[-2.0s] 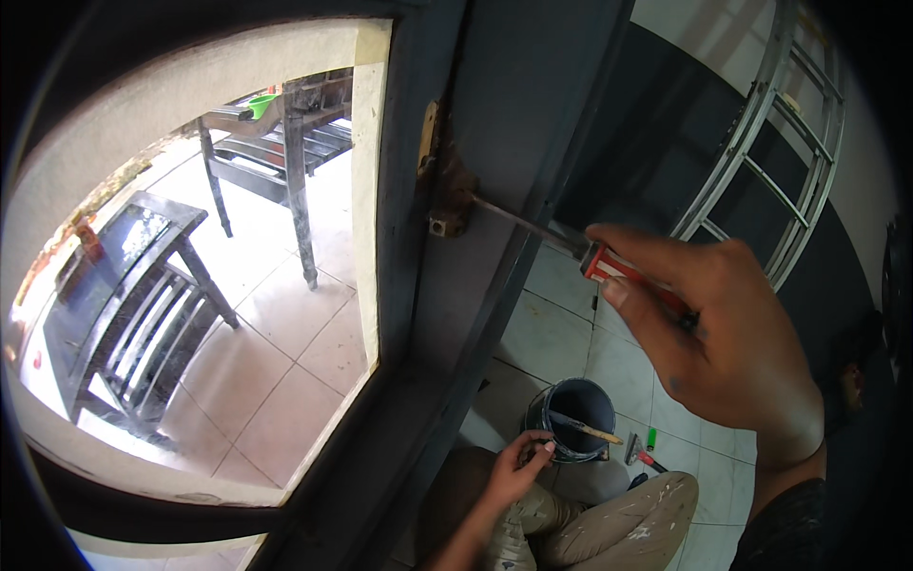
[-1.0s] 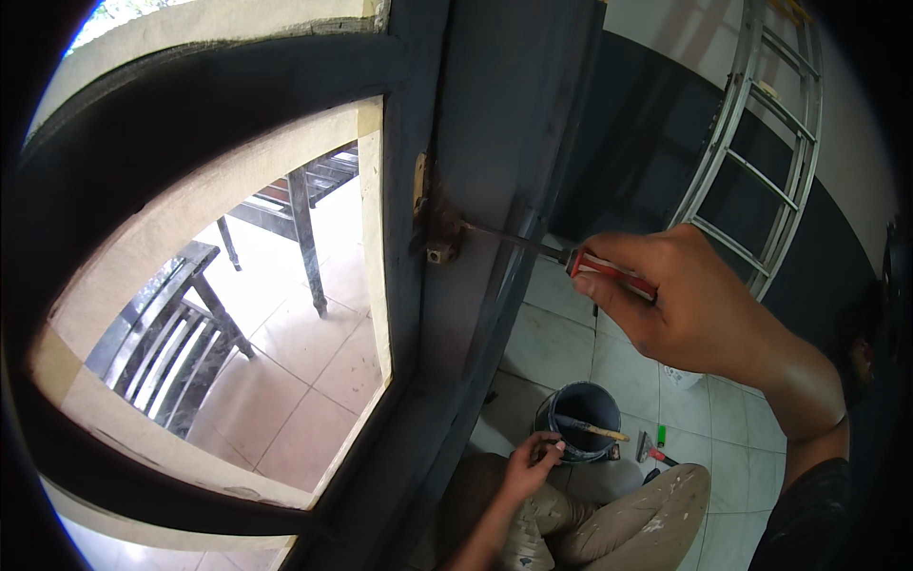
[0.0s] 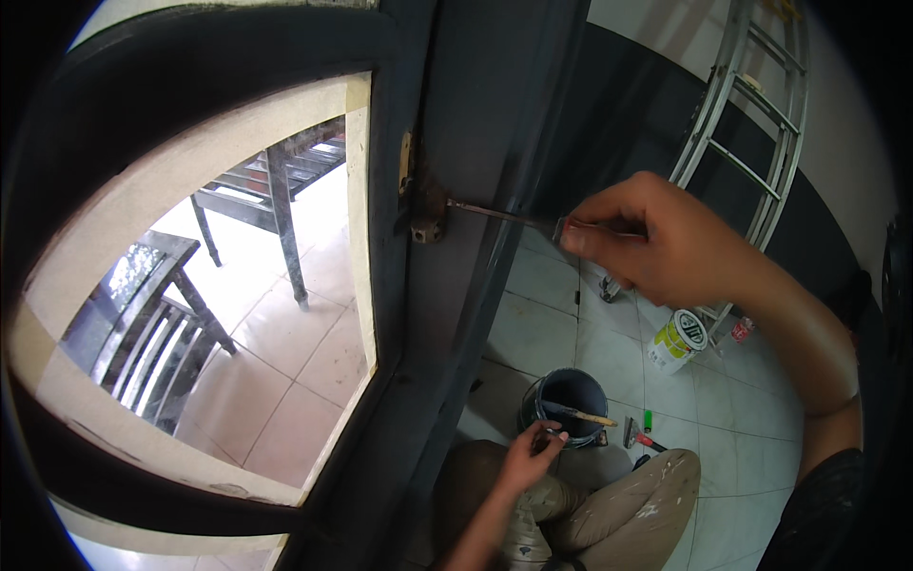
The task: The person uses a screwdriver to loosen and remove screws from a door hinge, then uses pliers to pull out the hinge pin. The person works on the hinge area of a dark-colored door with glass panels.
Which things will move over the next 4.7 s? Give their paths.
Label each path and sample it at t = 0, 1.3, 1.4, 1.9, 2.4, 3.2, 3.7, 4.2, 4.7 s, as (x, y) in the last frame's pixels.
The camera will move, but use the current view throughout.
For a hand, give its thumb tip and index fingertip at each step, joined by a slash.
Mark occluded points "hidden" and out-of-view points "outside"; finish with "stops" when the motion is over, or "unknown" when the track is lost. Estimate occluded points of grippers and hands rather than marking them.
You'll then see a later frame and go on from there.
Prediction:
screwdriver with stars-and-stripes handle: (565, 230) (529, 286) (528, 283) (583, 270) (441, 356) (379, 319) (391, 338) (554, 279) (509, 301)
left hand: (566, 436)/(561, 429) (557, 431)/(553, 425) (561, 432)/(556, 426) (535, 430)/(533, 420) (419, 498)/(324, 444) (353, 473)/(267, 412) (379, 544)/(292, 438) (400, 463)/(375, 426) (408, 446)/(395, 422)
right hand: (571, 237)/(579, 248) (531, 308)/(549, 321) (531, 302)/(544, 317) (591, 290)/(581, 286) (439, 381)/(422, 377) (369, 319)/(359, 344) (383, 374)/(386, 353) (555, 320)/(550, 283) (511, 333)/(515, 322)

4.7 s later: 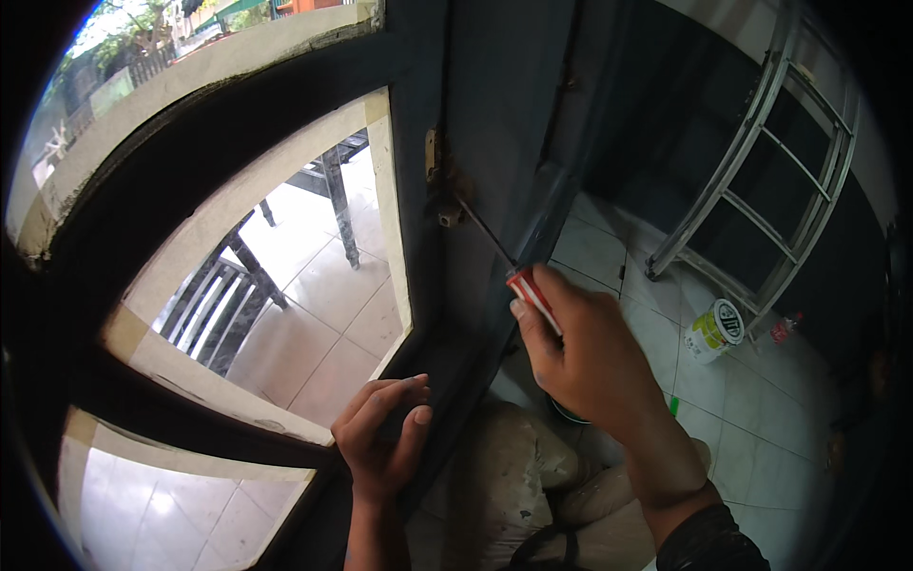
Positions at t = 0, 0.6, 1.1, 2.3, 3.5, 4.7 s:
screwdriver with stars-and-stripes handle: (524, 283) (522, 277) (529, 269) (429, 304) (398, 293) (368, 290)
left hand: (425, 401)/(417, 379) (435, 399)/(428, 380) (439, 398)/(432, 379) (448, 422)/(381, 387) (363, 407)/(311, 352) (313, 389)/(283, 347)
right hand: (521, 312)/(528, 302) (521, 303)/(529, 298) (527, 291)/(534, 280) (420, 296)/(406, 311) (371, 286)/(374, 302) (411, 242)/(389, 243)

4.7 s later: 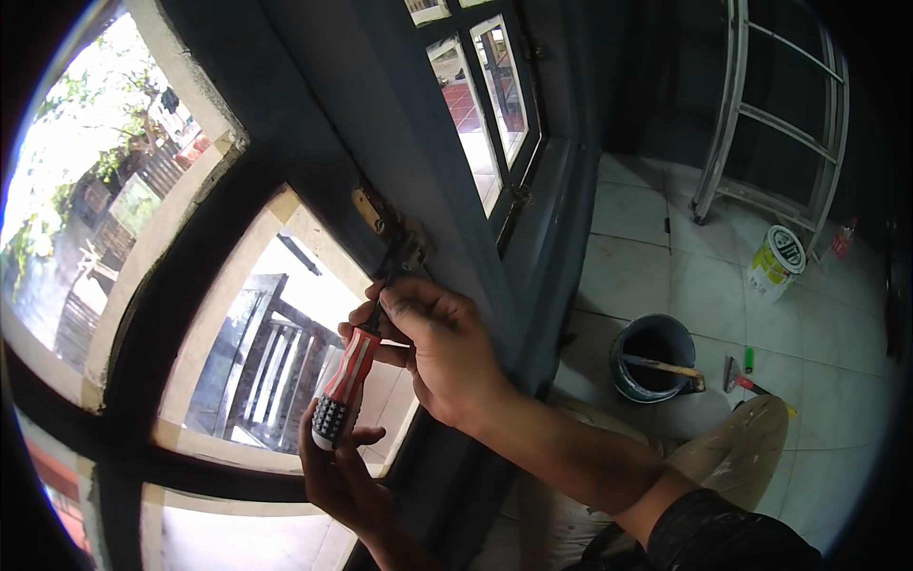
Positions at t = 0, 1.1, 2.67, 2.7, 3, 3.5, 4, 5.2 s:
screwdriver with stars-and-stripes handle: (364, 343) (363, 342) (365, 357) (366, 357) (363, 350) (398, 351) (393, 356) (380, 354)
left hand: (336, 436)/(311, 404) (360, 431)/(297, 420) (322, 435)/(336, 434) (321, 434)/(341, 435) (343, 427)/(313, 416) (459, 455)/(359, 406) (412, 439)/(350, 419) (387, 436)/(330, 413)
right hand: (388, 290)/(369, 297) (388, 286)/(374, 293) (386, 285)/(373, 294) (386, 284)/(375, 293) (381, 275)/(380, 287) (392, 264)/(377, 280) (405, 269)/(386, 283) (399, 270)/(384, 284)

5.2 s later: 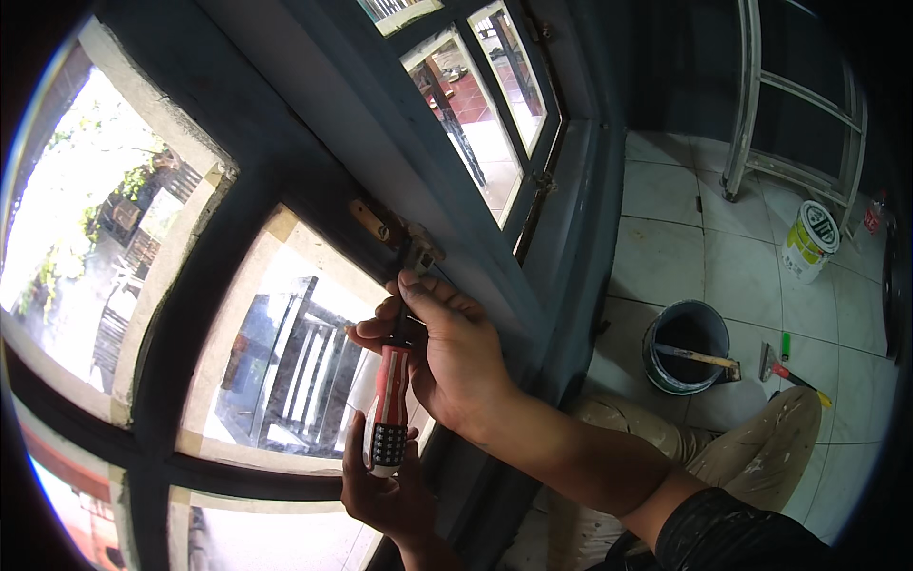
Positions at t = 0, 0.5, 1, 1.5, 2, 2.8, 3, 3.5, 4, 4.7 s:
screwdriver with stars-and-stripes handle: (395, 358) (402, 358) (391, 356) (382, 354) (381, 354) (375, 351) (377, 353) (379, 352) (633, 437) (713, 426)
left hand: (406, 437)/(350, 415) (413, 439)/(348, 421) (396, 438)/(332, 417) (329, 431)/(383, 446) (329, 431)/(362, 434) (335, 426)/(336, 414) (401, 435)/(324, 418) (366, 436)/(355, 428) (414, 293)/(398, 276) (403, 244)/(390, 239)
right hand: (408, 275)/(394, 290) (411, 279)/(392, 288) (409, 274)/(391, 285) (399, 271)/(390, 278) (390, 264)/(384, 267) (393, 255)/(385, 261) (394, 252)/(385, 263) (399, 248)/(389, 263) (628, 380)/(617, 393) (721, 377)/(715, 393)

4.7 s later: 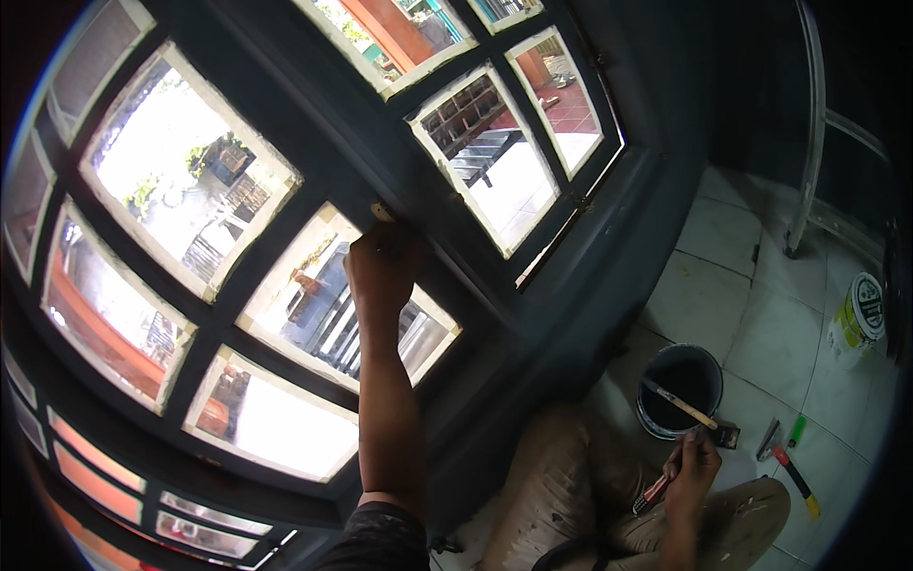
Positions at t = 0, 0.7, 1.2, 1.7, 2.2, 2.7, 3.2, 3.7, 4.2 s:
screwdriver with stars-and-stripes handle: (666, 478) (672, 480) (626, 458) (523, 352) (475, 292) (467, 295) (450, 302) (482, 250) (488, 287)
left hand: (411, 236)/(406, 231) (411, 251)/(403, 248) (615, 466)/(623, 457) (522, 341)/(521, 344) (457, 263)/(471, 258) (452, 261)/(469, 263) (440, 258)/(459, 280) (466, 236)/(497, 259) (464, 273)/(497, 268)
right hand: (692, 432)/(682, 447) (704, 433)/(695, 443) (625, 437)/(621, 429) (527, 414)/(538, 356) (484, 329)/(495, 286) (474, 316)/(487, 297) (443, 324)/(479, 310) (511, 243)/(506, 252) (507, 308)/(505, 288)

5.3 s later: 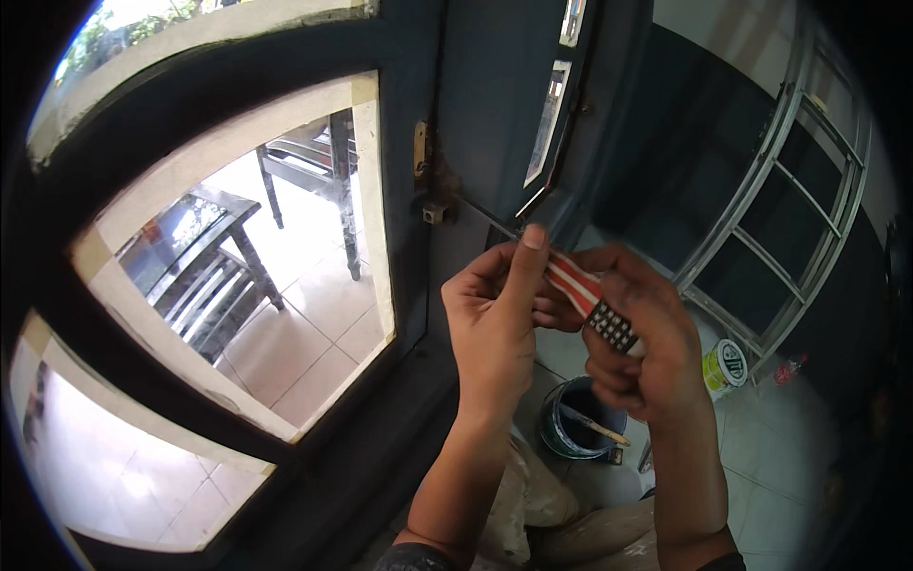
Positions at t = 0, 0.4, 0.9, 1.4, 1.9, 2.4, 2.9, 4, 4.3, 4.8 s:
screwdriver with stars-and-stripes handle: (553, 266) (534, 227) (567, 265) (532, 209) (530, 156) (556, 185) (550, 249) (578, 244) (576, 229) (564, 224)
left hand: (526, 224)/(552, 253) (516, 212)/(542, 238) (541, 247)/(561, 244) (550, 265)/(509, 219) (584, 263)/(489, 197) (556, 282)/(491, 236) (523, 239)/(521, 218) (486, 251)/(465, 231) (444, 209)/(424, 190) (433, 210)/(418, 191)
right hand: (610, 274)/(566, 277) (594, 228)/(559, 236) (594, 322)/(600, 250) (578, 245)/(561, 200) (582, 139)/(569, 117) (608, 203)/(586, 176) (579, 293)/(580, 244) (629, 289)/(616, 236) (629, 270)/(611, 223) (610, 260)/(595, 217)

